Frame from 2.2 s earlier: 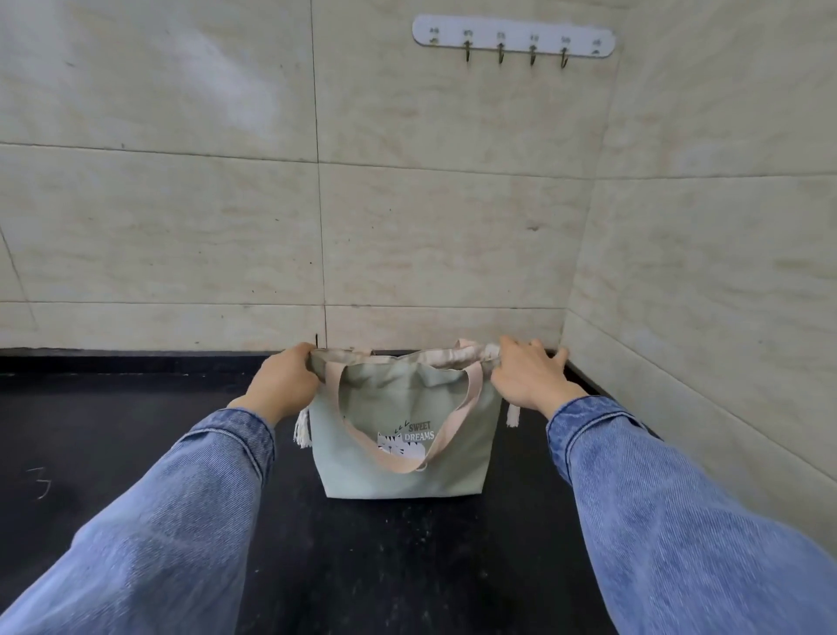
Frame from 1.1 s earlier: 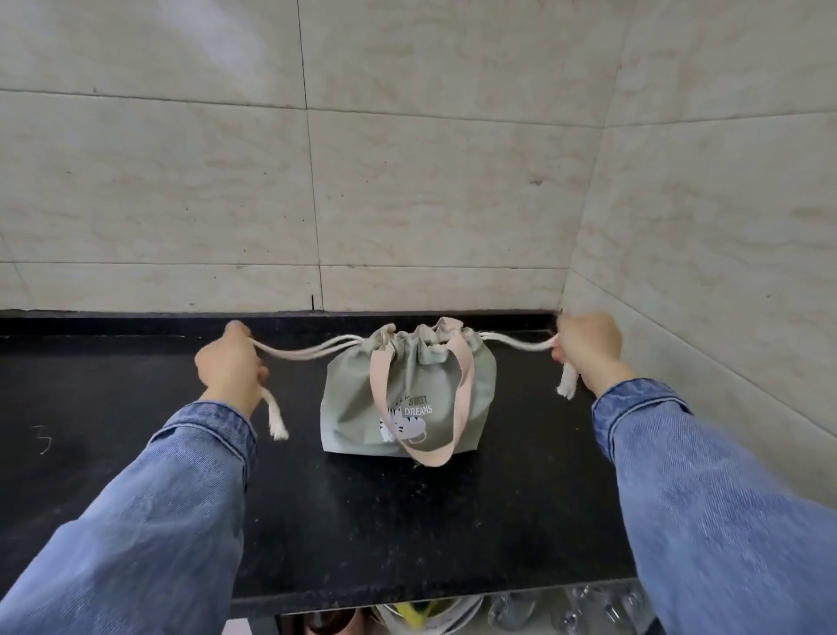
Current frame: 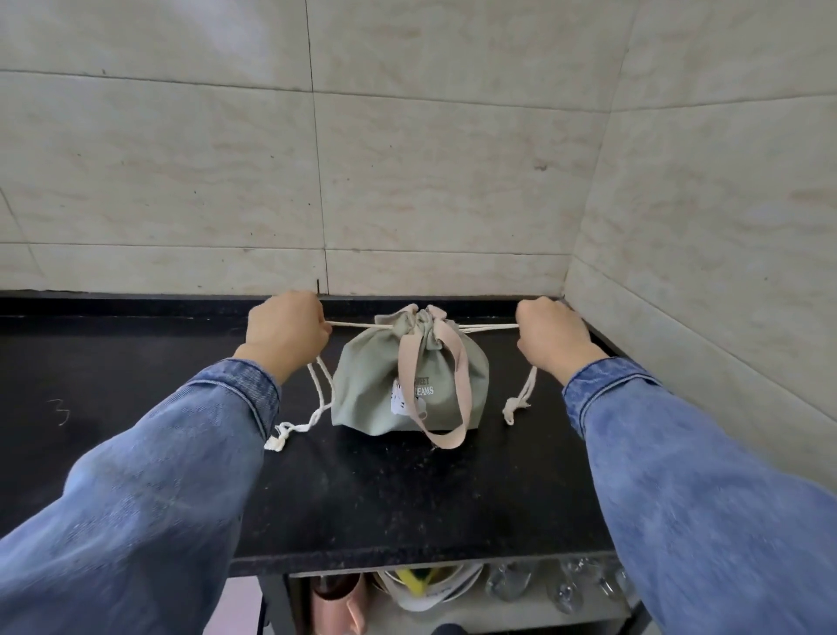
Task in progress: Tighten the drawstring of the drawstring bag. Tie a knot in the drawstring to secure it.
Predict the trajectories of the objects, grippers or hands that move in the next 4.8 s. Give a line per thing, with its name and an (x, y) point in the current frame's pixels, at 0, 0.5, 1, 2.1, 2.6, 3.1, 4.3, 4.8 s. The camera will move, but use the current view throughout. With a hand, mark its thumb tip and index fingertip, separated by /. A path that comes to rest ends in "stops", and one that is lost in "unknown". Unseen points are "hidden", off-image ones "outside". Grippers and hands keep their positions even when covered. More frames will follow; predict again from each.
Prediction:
left hand: (324, 320)/(318, 326) (350, 289)/(363, 287) (457, 276)/(443, 291) (430, 255)/(429, 273) (419, 250)/(419, 265) (411, 251)/(411, 272) (403, 268)/(407, 285) (404, 265)/(414, 280)
right hand: (532, 326)/(527, 321) (514, 299)/(507, 317) (445, 239)/(441, 234) (443, 274)/(444, 277) (441, 267)/(453, 273) (469, 214)/(475, 237) (415, 314)/(416, 317) (432, 311)/(429, 319)

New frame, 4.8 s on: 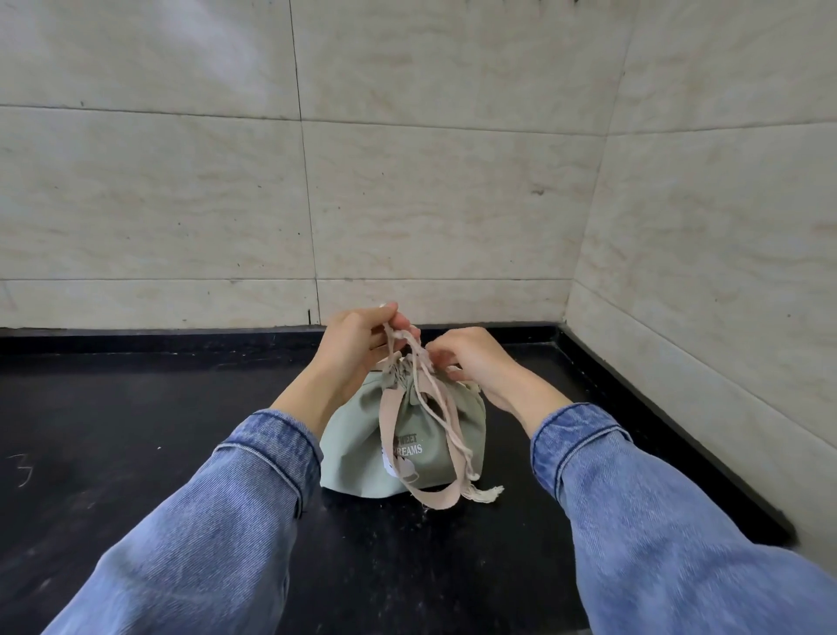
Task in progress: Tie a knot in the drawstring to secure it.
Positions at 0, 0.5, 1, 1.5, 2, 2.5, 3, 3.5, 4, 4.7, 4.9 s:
left hand: (396, 307)/(407, 326) (394, 308)/(401, 328) (396, 316)/(402, 335) (386, 316)/(388, 333) (400, 313)/(406, 333) (395, 307)/(405, 328) (371, 323)/(386, 339) (328, 360)/(342, 385) (347, 318)/(365, 333) (441, 330)/(423, 369) (416, 333)/(404, 358)
right hand: (428, 357)/(424, 364) (422, 354)/(416, 355) (480, 275)/(469, 285) (469, 256)/(485, 284) (457, 342)/(448, 362) (418, 380)/(429, 373) (450, 319)/(476, 338) (507, 360)/(527, 360) (486, 330)/(509, 338) (435, 243)/(430, 231) (432, 314)/(419, 291)

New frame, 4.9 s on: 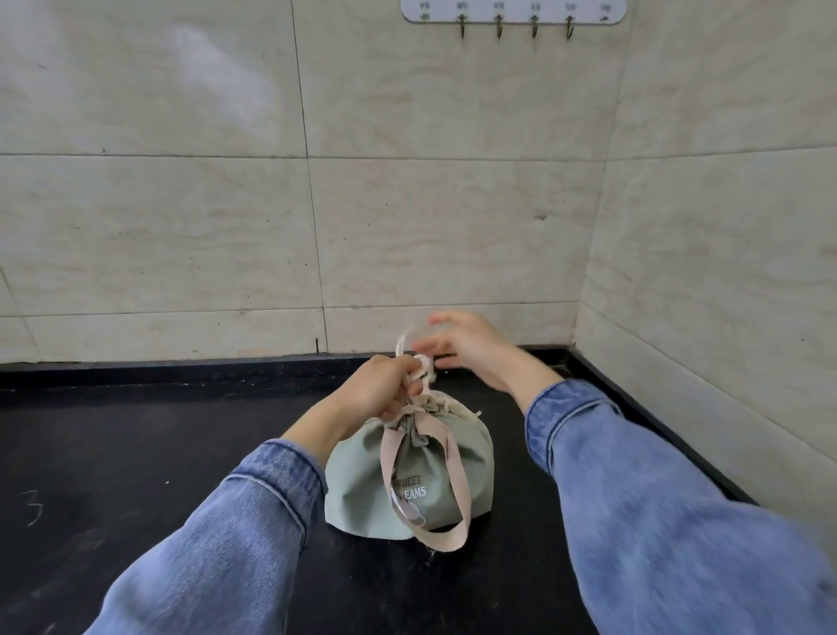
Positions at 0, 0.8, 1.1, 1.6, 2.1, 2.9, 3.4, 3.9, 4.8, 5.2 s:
left hand: (420, 364)/(407, 391) (406, 352)/(426, 376) (407, 378)/(412, 378) (389, 387)/(395, 377) (410, 379)/(397, 383) (392, 408)/(381, 424) (373, 434)/(348, 443) (399, 367)/(400, 384) (412, 364)/(420, 401) (404, 366)/(415, 380)
right hand: (436, 344)/(423, 321) (456, 324)/(461, 341) (454, 397)/(473, 410) (408, 397)/(401, 397) (414, 393)/(399, 388) (461, 358)/(459, 366) (484, 378)/(479, 380) (460, 350)/(461, 351) (421, 387)/(401, 374) (447, 347)/(442, 365)

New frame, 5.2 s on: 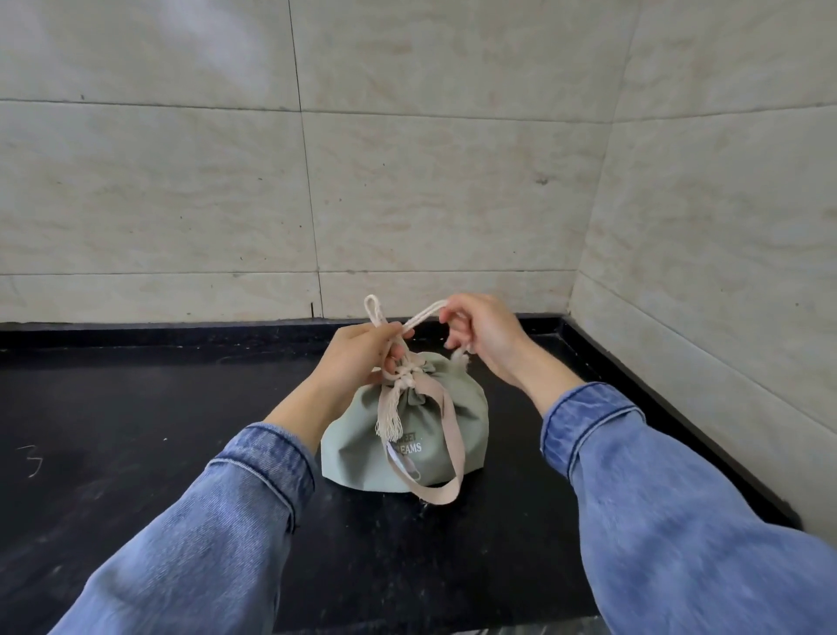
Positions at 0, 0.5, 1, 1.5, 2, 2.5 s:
left hand: (401, 325)/(412, 340) (395, 355)/(398, 345) (380, 354)/(382, 349) (381, 342)/(366, 347) (390, 344)/(379, 362) (386, 354)/(390, 371)
right hand: (445, 307)/(439, 324) (442, 375)/(454, 391) (393, 356)/(386, 355) (404, 351)/(396, 346) (414, 335)/(413, 340) (464, 320)/(457, 319)

